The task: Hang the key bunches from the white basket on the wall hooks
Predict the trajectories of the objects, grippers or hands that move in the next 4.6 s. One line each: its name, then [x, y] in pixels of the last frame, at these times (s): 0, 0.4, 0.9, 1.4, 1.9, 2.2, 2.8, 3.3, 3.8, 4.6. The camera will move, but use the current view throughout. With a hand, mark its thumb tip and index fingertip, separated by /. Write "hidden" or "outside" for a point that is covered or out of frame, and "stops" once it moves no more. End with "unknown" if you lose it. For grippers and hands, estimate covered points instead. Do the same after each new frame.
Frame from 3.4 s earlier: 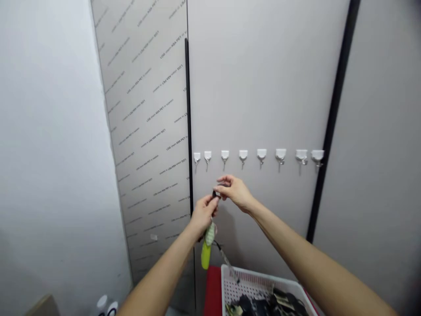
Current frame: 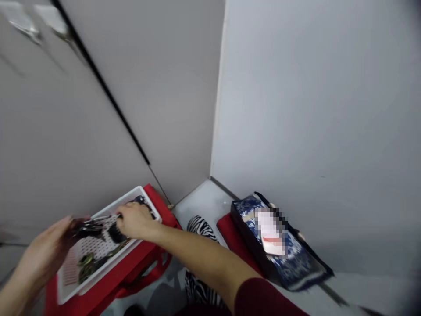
black car key fob with strap: [117, 232] [122, 230] [122, 230] [125, 226] [93, 222] [7, 232] outside outside outside outside
key bunch with silver clip: [89, 228] [87, 237] [100, 226] stops
left hand: [78, 212]/[92, 221] [47, 236]/[57, 244] [91, 254]/[98, 244] [121, 247]/[112, 227] [84, 234]/[84, 230] outside outside unknown
right hand: [123, 219]/[120, 215] [98, 211]/[95, 211] [123, 224]/[123, 223] [122, 221]/[120, 224] [105, 228]/[97, 224] [43, 235]/[58, 234] outside unknown

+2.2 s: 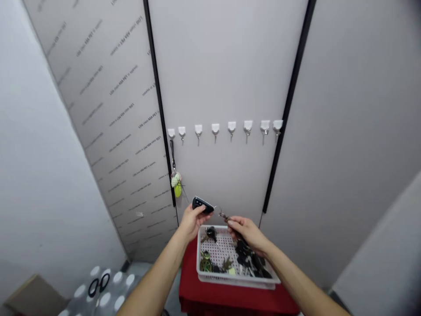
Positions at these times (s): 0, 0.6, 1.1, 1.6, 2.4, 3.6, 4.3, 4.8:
black car key fob with strap: [205, 206] [198, 203] [186, 174] stops
key bunch with silver clip: [210, 233] [210, 233] [210, 233] [210, 233] [210, 233] [221, 224] [211, 191] [201, 159]
left hand: [206, 208]/[203, 207] [193, 176]/[198, 181] [180, 148]/[182, 152] [184, 156]/[184, 153] [197, 208]/[201, 200] [211, 219]/[213, 223] [204, 170]/[205, 169] [196, 155]/[198, 148]
right hand: [228, 222]/[226, 226] [194, 173]/[196, 172] [177, 143]/[182, 140] [183, 144]/[183, 144] [209, 208]/[205, 206] [224, 216]/[223, 219] [204, 175]/[204, 175] [196, 145]/[196, 146]

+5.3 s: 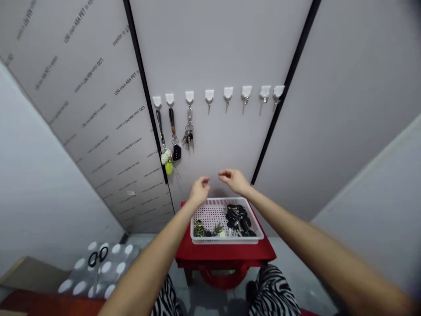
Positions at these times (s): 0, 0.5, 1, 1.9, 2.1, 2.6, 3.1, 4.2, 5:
ring of black-headed keys: hidden [222, 219] [220, 215] [209, 148] [209, 117] [208, 121] stops
ring of black-headed keys: hidden hidden hidden [228, 225] [228, 225] [228, 225] [227, 223] [226, 146] [226, 116]
left hand: [208, 187]/[209, 180] [218, 222]/[220, 213] [218, 214]/[220, 218] [211, 154]/[207, 142] [210, 123]/[208, 109] [207, 152]/[207, 143] [221, 224]/[224, 219] [220, 150]/[221, 147] [221, 151]/[223, 142]
right hand: [220, 177]/[217, 176] [230, 219]/[227, 220] [230, 209]/[228, 214] [214, 138]/[214, 143] [212, 104]/[211, 109] [221, 138]/[219, 137] [228, 222]/[230, 225] [230, 138]/[228, 142] [240, 120]/[235, 118]

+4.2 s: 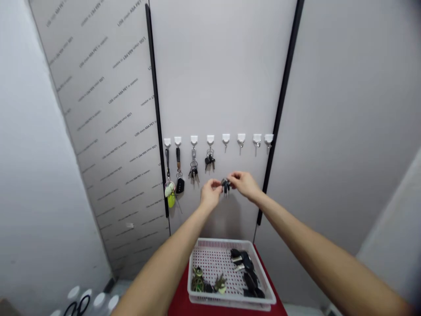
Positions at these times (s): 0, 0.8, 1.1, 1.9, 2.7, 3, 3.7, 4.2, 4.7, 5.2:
ring of black-headed keys: [226, 185] [226, 157] stops
black keys with metal clasp: [237, 257] [237, 257] [237, 257] [238, 252] [236, 250] [237, 219] [242, 167] stops
small bunch of black keys: hidden hidden hidden hidden hidden [239, 258] [239, 258] [239, 258] [229, 260] [237, 253]
left hand: [220, 189]/[221, 185] [221, 190]/[223, 181] [225, 255]/[229, 248] [226, 258]/[227, 248] [228, 227]/[231, 224] [234, 200]/[235, 196] [242, 173]/[244, 166] [230, 244]/[233, 241] [231, 269]/[234, 263] [241, 258]/[236, 260]
right hand: [228, 178]/[228, 182] [237, 163]/[233, 160] [244, 242]/[240, 243] [245, 240]/[241, 230] [238, 236]/[234, 231] [236, 208]/[234, 211] [243, 154]/[240, 158] [237, 249]/[233, 243] [230, 266]/[231, 262] [238, 253]/[235, 252]

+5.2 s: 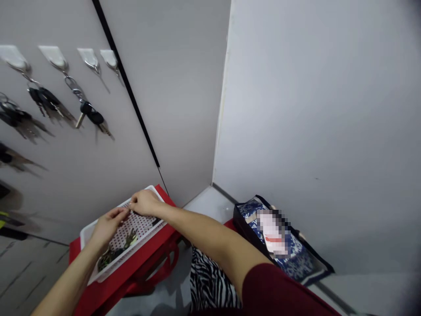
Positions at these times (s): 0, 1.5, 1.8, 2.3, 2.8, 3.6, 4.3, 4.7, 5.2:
small bunch of black keys: [130, 207] [108, 96] stops
large black-headed keys: [147, 217] [147, 217] [145, 221] [144, 212] [124, 198] [123, 220] [115, 221] [126, 218] [112, 197]
single black-headed key: [151, 224] [151, 224] [151, 224] [151, 224] [151, 224] [147, 228] [107, 193] [117, 242] [117, 242]
left hand: [130, 210]/[129, 214] [125, 193]/[130, 183] [142, 228]/[148, 219] [142, 225]/[146, 214] [133, 213]/[132, 204] [127, 220]/[119, 218] [122, 192]/[128, 187] [121, 230]/[125, 224] [109, 187]/[113, 189]
right hand: [130, 207]/[130, 207] [130, 163]/[125, 164] [154, 213]/[150, 214] [151, 207]/[146, 211] [123, 200]/[131, 198] [156, 219]/[157, 222] [121, 179]/[127, 181] [137, 213]/[138, 218] [114, 187]/[117, 191]

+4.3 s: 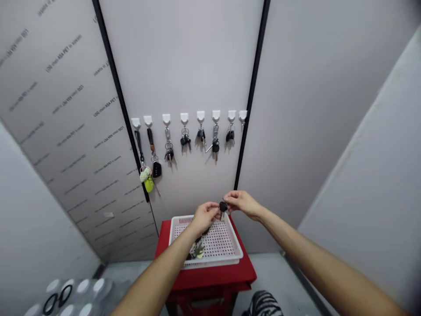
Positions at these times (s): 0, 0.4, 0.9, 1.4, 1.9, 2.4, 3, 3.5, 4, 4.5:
key bunch with green charm and yellow tag: [147, 177] [147, 177] [147, 177] [147, 177] [147, 177] [147, 177] [140, 151] [150, 170] [157, 193] [181, 224]
black car key fob with strap: [157, 167] [157, 167] [157, 167] [157, 167] [157, 167] [157, 167] [154, 164] [151, 154] [167, 185] [190, 218]
black keys with metal clasp: [215, 143] [215, 143] [215, 143] [215, 143] [215, 143] [215, 143] [216, 141] [210, 135] [222, 137] [212, 172]
large black-headed keys: [206, 228] [204, 229] [210, 207] [244, 136] [242, 133] stops
single black-headed key: [223, 207] [215, 250] [215, 250] [215, 250] [215, 250] [215, 250] hidden hidden hidden hidden
left hand: [217, 207]/[220, 205] [198, 236]/[200, 232] [211, 199]/[213, 202] [239, 151]/[240, 146] [226, 168]/[227, 163] [185, 157]/[160, 129] [148, 153]/[132, 146] [141, 138]/[142, 137] [176, 166]/[179, 161] [179, 187]/[178, 180]
right hand: [224, 199]/[225, 201] [216, 231]/[214, 236] [215, 201]/[214, 205] [248, 129]/[247, 132] [253, 130]/[251, 132] [200, 157]/[219, 121] [205, 145]/[211, 139] [202, 133]/[205, 136] [212, 130]/[212, 131] [201, 171]/[200, 173]

